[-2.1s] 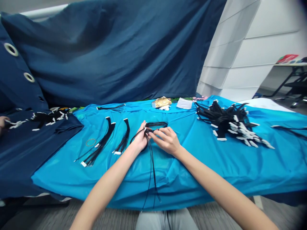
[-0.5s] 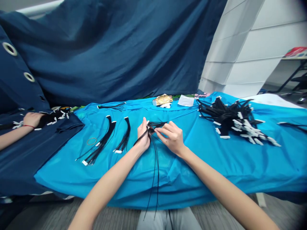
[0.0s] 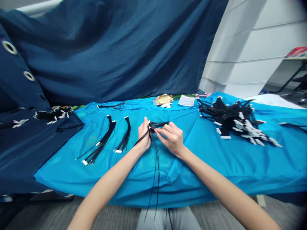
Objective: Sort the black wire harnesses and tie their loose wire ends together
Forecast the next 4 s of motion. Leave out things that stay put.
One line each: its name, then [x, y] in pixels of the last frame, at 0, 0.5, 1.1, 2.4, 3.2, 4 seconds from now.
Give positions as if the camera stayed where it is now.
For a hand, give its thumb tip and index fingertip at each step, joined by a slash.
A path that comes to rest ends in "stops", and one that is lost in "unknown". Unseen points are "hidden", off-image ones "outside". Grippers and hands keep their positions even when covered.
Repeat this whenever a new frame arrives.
right hand: [157, 132]/[156, 132] [157, 132]/[157, 133] [153, 140]/[150, 136] [173, 120]/[172, 116] [159, 131]/[162, 137] [156, 132]/[156, 137]

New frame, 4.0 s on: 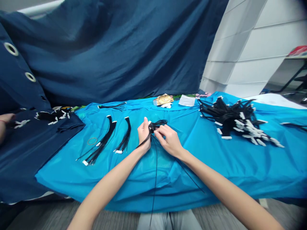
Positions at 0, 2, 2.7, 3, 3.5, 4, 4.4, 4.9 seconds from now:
black wire harness with white connectors: [156, 125] [156, 121] [152, 120] [155, 121] [156, 123] stops
left hand: [146, 118]/[149, 128] [143, 118]/[145, 117] [142, 120]/[143, 121] [141, 119]/[143, 124] [146, 119]/[147, 121] [146, 116]/[150, 124] stops
right hand: [156, 132]/[156, 138] [166, 122]/[167, 121] [161, 130]/[155, 125] [154, 141]/[149, 140] [180, 113]/[178, 109] [159, 132]/[159, 133] [158, 133]/[158, 135] [159, 130]/[158, 131]

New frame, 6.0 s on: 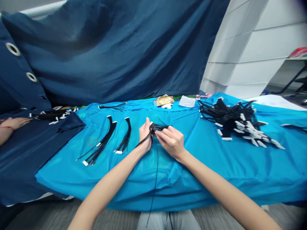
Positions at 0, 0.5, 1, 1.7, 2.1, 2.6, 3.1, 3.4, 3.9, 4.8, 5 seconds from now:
black wire harness with white connectors: [158, 127] [158, 127] [154, 125] [157, 126] [157, 126] [157, 126] [157, 126] [158, 126] [159, 127] [162, 136] [171, 133]
left hand: [149, 119]/[152, 128] [150, 118]/[152, 129] [143, 117]/[148, 123] [145, 117]/[150, 127] [145, 117]/[149, 127] [145, 118]/[149, 128] [145, 118]/[150, 128] [146, 119]/[150, 129] [149, 120]/[152, 130] [155, 122]/[154, 123] [165, 131]/[164, 128]
right hand: [157, 134]/[156, 134] [157, 134]/[157, 134] [156, 137]/[152, 137] [158, 132]/[159, 135] [158, 132]/[160, 137] [158, 132]/[160, 138] [158, 132]/[161, 139] [158, 132]/[161, 138] [157, 133]/[156, 136] [164, 123]/[164, 126] [176, 113]/[174, 116]

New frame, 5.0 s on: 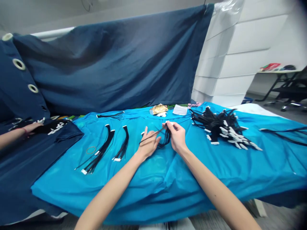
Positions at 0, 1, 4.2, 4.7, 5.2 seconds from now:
black wire harness with white connectors: [166, 139] [204, 149] hidden hidden hidden
black wire harness with white connectors: [125, 144] hidden [122, 146] [136, 140] [166, 154]
left hand: [160, 138]/[160, 134] [175, 147]/[178, 148] [131, 134]/[129, 134] [137, 124]/[137, 131] [160, 132]/[162, 138]
right hand: [169, 121]/[167, 123] [245, 138]/[240, 139] unknown

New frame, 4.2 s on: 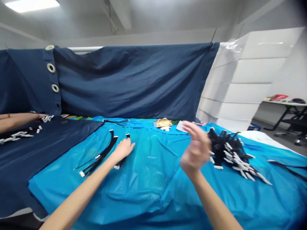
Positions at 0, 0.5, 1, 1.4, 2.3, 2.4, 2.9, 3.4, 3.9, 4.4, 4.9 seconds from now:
black wire harness with white connectors: [124, 153] [138, 150] [165, 170] [163, 174] [162, 178] [163, 178] [163, 181] [163, 180] [155, 170] [155, 162] [157, 154]
left hand: [134, 143]/[132, 143] [142, 134]/[141, 140] [163, 145]/[164, 151] [156, 140]/[159, 142] [154, 139]/[156, 141] [154, 141]/[156, 141] [158, 144]/[157, 146] [158, 144]/[155, 146] [149, 136]/[151, 143] [146, 138]/[147, 137] [150, 141]/[148, 129]

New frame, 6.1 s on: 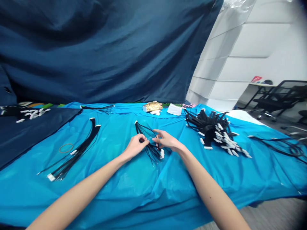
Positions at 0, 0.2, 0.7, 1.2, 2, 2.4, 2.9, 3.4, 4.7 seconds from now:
black wire harness with white connectors: [149, 141] [148, 140] [149, 142] [149, 138] [147, 131] [145, 131] [140, 134] [141, 131] [136, 126]
left hand: [150, 142]/[148, 143] [145, 144]/[142, 134] [146, 144]/[143, 135] [140, 133]/[138, 131] [135, 129]/[133, 124] [131, 126]/[130, 122] [119, 120]/[120, 118] [127, 121]/[126, 119] [127, 117]/[128, 119]
right hand: [152, 140]/[151, 131] [155, 141]/[150, 136] [154, 148]/[155, 151] [151, 136]/[153, 139] [154, 130]/[155, 130] [153, 131]/[154, 132] stops

